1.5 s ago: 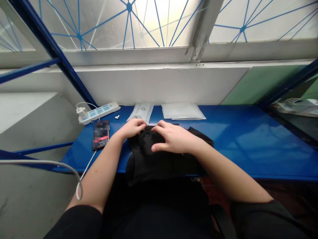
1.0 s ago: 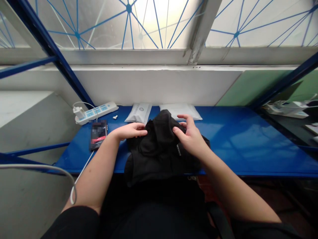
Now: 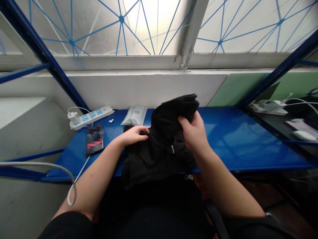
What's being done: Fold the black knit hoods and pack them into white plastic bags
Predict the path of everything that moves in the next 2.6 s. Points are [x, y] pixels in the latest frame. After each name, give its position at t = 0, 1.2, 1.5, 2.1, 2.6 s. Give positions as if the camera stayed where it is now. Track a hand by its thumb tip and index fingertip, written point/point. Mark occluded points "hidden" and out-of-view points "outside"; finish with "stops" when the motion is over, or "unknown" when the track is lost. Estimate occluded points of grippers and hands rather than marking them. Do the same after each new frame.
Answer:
black knit hood: [170, 123] [167, 145] [163, 150] [161, 146] [158, 149]
left hand: [148, 139]/[148, 136] [125, 126]/[134, 127] [141, 141]/[142, 136] [131, 123]/[134, 121] [144, 126]/[135, 112]
right hand: [180, 115]/[182, 105] [205, 148]/[201, 144] [184, 144]/[183, 135] [182, 128]/[177, 123] [151, 144]/[150, 138]

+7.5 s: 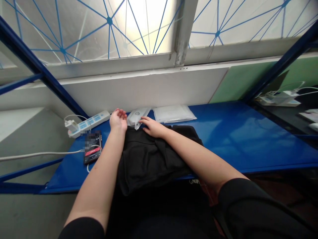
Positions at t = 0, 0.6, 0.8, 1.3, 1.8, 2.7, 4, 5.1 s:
black knit hood: [154, 151] [154, 151] [156, 153] [159, 145] [158, 146] [158, 146] [158, 146] hidden
pile of black knit hoods: [157, 166] [157, 166] [160, 165] [164, 155] [165, 160] stops
white plastic bag: [138, 116] [143, 114] [132, 110] [141, 113] [143, 116] [147, 116] [135, 116] [147, 117]
black knit hood with white logo: hidden hidden hidden hidden hidden hidden [151, 110] [151, 139]
left hand: [120, 111]/[120, 111] [137, 125]/[138, 119] [125, 110]/[126, 110] [129, 109]/[130, 110] [145, 125]/[149, 124] [141, 120]/[144, 119] [133, 117]/[134, 118] [138, 108]/[135, 111]
right hand: [145, 128]/[138, 122] [144, 120]/[140, 118] [138, 146]/[136, 137] [147, 131]/[144, 125] [145, 127]/[143, 126] [152, 119]/[150, 120] [158, 114]/[158, 110] [156, 117]/[156, 116]

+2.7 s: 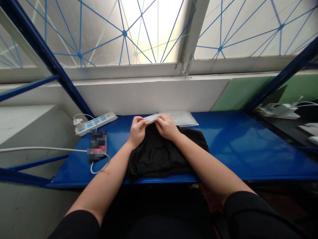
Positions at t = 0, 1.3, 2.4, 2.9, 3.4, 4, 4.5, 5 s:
white plastic bag: [152, 119] [140, 118] [152, 120] [169, 107] [178, 118] stops
black knit hood with white logo: hidden [156, 114] [156, 140] [156, 140] [156, 140] [158, 142] [151, 146] [163, 139]
left hand: [146, 122]/[149, 122] [138, 120]/[139, 120] [144, 111]/[140, 114] [129, 107]/[128, 108] [146, 130]/[148, 129] [148, 147]/[146, 128] [146, 129]/[146, 128] [151, 141]/[152, 135]
right hand: [156, 122]/[154, 123] [163, 118]/[163, 114] [160, 121]/[160, 120] [178, 110]/[180, 108] [169, 122]/[169, 120] [172, 146]/[171, 140] [147, 157]/[151, 137] [177, 138]/[179, 132]

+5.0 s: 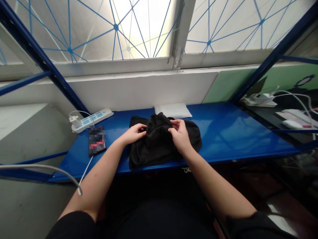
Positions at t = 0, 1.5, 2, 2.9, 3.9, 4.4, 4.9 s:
pile of black knit hoods: [165, 150] [165, 150] [165, 150] [165, 150] [160, 162] [158, 159] [155, 159]
white plastic bag: [172, 110] [172, 110] [172, 110] [172, 110] [172, 110] [158, 112] [145, 113]
black knit hood with white logo: [159, 129] [155, 129] [155, 138] [162, 134] [154, 151] stops
stack of white plastic bags: [173, 112] [173, 112] [173, 112] [173, 112] [173, 112] [156, 113] [145, 114]
left hand: [148, 133]/[149, 128] [129, 119]/[126, 108] [141, 133]/[142, 130] [136, 119]/[133, 115] [146, 136]/[143, 130] [146, 134]/[143, 129] [136, 123]/[132, 116]
right hand: [171, 128]/[173, 122] [190, 110]/[186, 110] [164, 129]/[164, 129] [184, 115]/[183, 113] [158, 149]/[157, 135] unknown

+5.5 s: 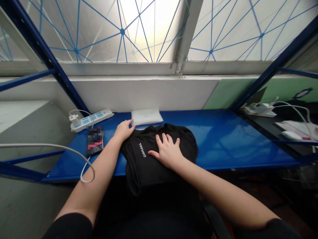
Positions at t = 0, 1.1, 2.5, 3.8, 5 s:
pile of black knit hoods: [160, 161] [194, 131] [193, 125] stops
black knit hood with white logo: [157, 153] [183, 129] [183, 129] [167, 132] [149, 130]
left hand: [134, 126]/[133, 121] [136, 123]/[132, 122] [141, 123]/[139, 117] [153, 130]/[150, 121] [160, 144]/[159, 137]
right hand: [149, 151]/[157, 135] [168, 123]/[174, 116] [173, 120]/[178, 117] [168, 117]/[168, 115] [165, 116]/[165, 113]

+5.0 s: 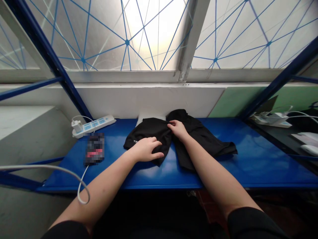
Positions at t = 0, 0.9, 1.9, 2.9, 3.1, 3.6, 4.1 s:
black knit hood with white logo: [151, 137] [154, 142] [155, 143] [152, 143] [154, 140] [156, 143] [153, 139]
left hand: [162, 155]/[161, 147] [150, 140]/[146, 142] [153, 135]/[154, 135] [150, 138]/[150, 130] [151, 135]/[150, 132] [150, 133]/[153, 132] [146, 131]/[149, 130]
right hand: [168, 124]/[168, 121] [156, 134]/[154, 126] [155, 136]/[153, 129] [156, 139]/[153, 133] [159, 138]/[157, 135] [163, 134]/[162, 133] [156, 136]/[154, 132]

